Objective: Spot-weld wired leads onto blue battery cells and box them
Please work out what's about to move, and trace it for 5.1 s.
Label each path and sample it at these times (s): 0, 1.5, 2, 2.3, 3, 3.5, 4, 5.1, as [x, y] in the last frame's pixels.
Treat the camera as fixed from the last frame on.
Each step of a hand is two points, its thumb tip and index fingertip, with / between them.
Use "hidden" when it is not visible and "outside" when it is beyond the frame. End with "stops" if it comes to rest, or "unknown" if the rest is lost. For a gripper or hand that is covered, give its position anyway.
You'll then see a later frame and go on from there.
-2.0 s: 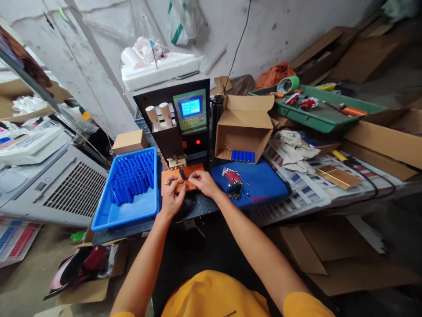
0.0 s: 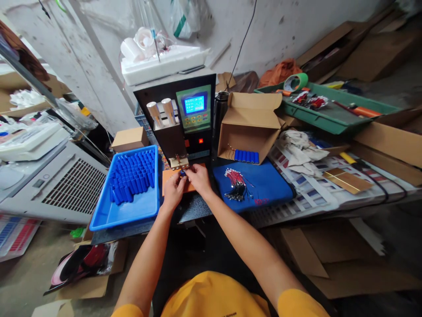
blue battery cell: [182, 173] [182, 174] [187, 176] [206, 173] [233, 153] stops
thin wire lead with metal tabs: hidden hidden [191, 176] [209, 171] hidden hidden hidden hidden
left hand: [185, 177]/[187, 174] [185, 177]/[186, 175] [188, 180]/[189, 175] [198, 182]/[197, 173] [201, 185]/[201, 180] [201, 185]/[201, 180] stops

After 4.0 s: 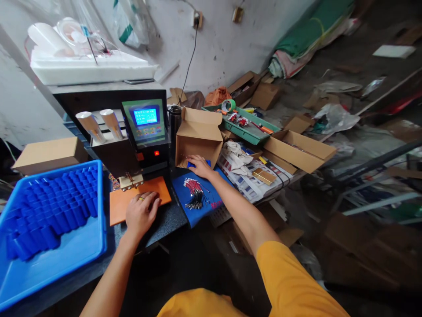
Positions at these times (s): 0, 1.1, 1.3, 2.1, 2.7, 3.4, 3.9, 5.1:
blue battery cell: hidden hidden hidden hidden [46, 228] [121, 195] [138, 190] [135, 190]
thin wire lead with metal tabs: hidden [212, 173] [200, 177] [143, 208] [144, 201] [150, 195] [147, 187] [139, 183]
left hand: [159, 199]/[158, 194] [156, 199]/[155, 194] [170, 203]/[169, 199] [145, 212]/[147, 215] [51, 235]/[48, 218] [126, 197]/[117, 187] [145, 192]/[143, 188] [142, 192]/[142, 186]
right hand: [190, 166]/[185, 161] [209, 169]/[213, 173] [197, 172]/[200, 175] [142, 207]/[147, 208] [145, 201]/[152, 202] [152, 191]/[156, 193] [148, 182]/[151, 186] [139, 182]/[140, 185]

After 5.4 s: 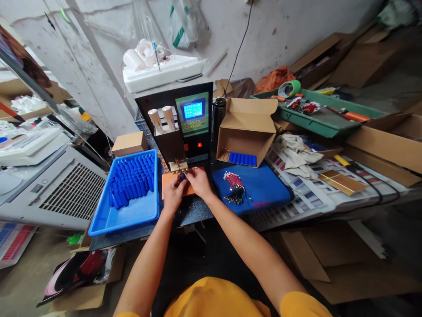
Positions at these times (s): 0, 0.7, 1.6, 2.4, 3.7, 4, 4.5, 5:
blue battery cell: [181, 177] [180, 179] [182, 178] [188, 185] [181, 177] stops
thin wire lead with metal tabs: [183, 172] [186, 178] [184, 185] [191, 182] [185, 174] [185, 174] [184, 173] hidden
left hand: [186, 180]/[186, 175] [186, 180]/[186, 177] [182, 192]/[184, 194] [187, 189]/[188, 177] [185, 180]/[185, 176] stops
right hand: [184, 171]/[185, 174] [185, 178]/[190, 182] [182, 181]/[186, 184] [191, 176]/[194, 181] [185, 171]/[188, 176] stops

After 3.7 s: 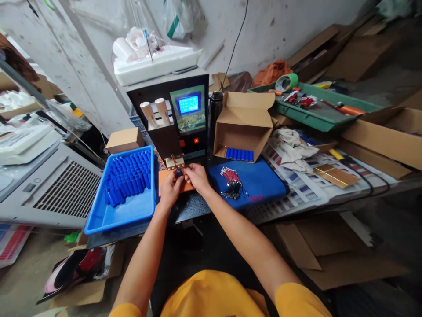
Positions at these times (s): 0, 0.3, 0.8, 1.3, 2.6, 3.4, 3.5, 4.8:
blue battery cell: [178, 173] [178, 173] [177, 173] [178, 173] [226, 153] [225, 150] [225, 151] [226, 155]
left hand: [182, 176]/[182, 172] [181, 176]/[182, 172] [181, 177]/[182, 173] [181, 177]/[182, 173] [188, 184]/[186, 178] [188, 185]/[188, 180] stops

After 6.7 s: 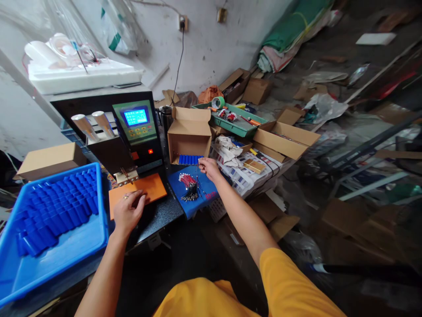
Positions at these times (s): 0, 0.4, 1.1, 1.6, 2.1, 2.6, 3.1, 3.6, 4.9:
blue battery cell: hidden hidden hidden hidden hidden [45, 228] [119, 191] [133, 186] [130, 188]
thin wire lead with metal tabs: [198, 171] [192, 164] [153, 181] [146, 187] [134, 191] [136, 192] [144, 189] [139, 181] [134, 181]
left hand: [145, 195]/[143, 192] [148, 190]/[148, 187] [147, 188]/[151, 186] [143, 191]/[145, 191] [112, 206]/[114, 202] [53, 228]/[41, 224] [125, 193]/[122, 187] [140, 186]/[139, 182] [138, 186]/[138, 181]
right hand: [196, 159]/[200, 162] [189, 155]/[192, 158] [152, 174]/[156, 174] [146, 182]/[146, 180] [135, 192]/[141, 192] [137, 193]/[142, 194] [145, 186]/[149, 188] [140, 178]/[143, 181] [135, 180]/[135, 182]

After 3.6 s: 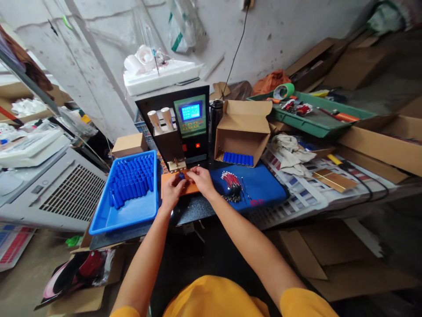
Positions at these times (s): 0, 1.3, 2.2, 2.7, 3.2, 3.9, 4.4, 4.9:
blue battery cell: [180, 177] [177, 179] [177, 178] [181, 178] [181, 178] [182, 178] [186, 185] [181, 178]
thin wire lead with metal tabs: [185, 173] [181, 173] [184, 177] [187, 181] [184, 184] [185, 184] [190, 181] [187, 178]
left hand: [186, 179]/[185, 175] [184, 178]/[184, 174] [184, 178]/[183, 176] [186, 193]/[185, 190] [183, 186]/[183, 187] [183, 187]/[184, 186] [187, 188]/[187, 177] [185, 180]/[185, 178]
right hand: [187, 172]/[189, 174] [182, 172]/[182, 174] [185, 177]/[190, 182] [186, 176]/[190, 181] [184, 183]/[186, 183] [185, 184]/[187, 185] [191, 178]/[192, 180] [189, 173]/[193, 179]

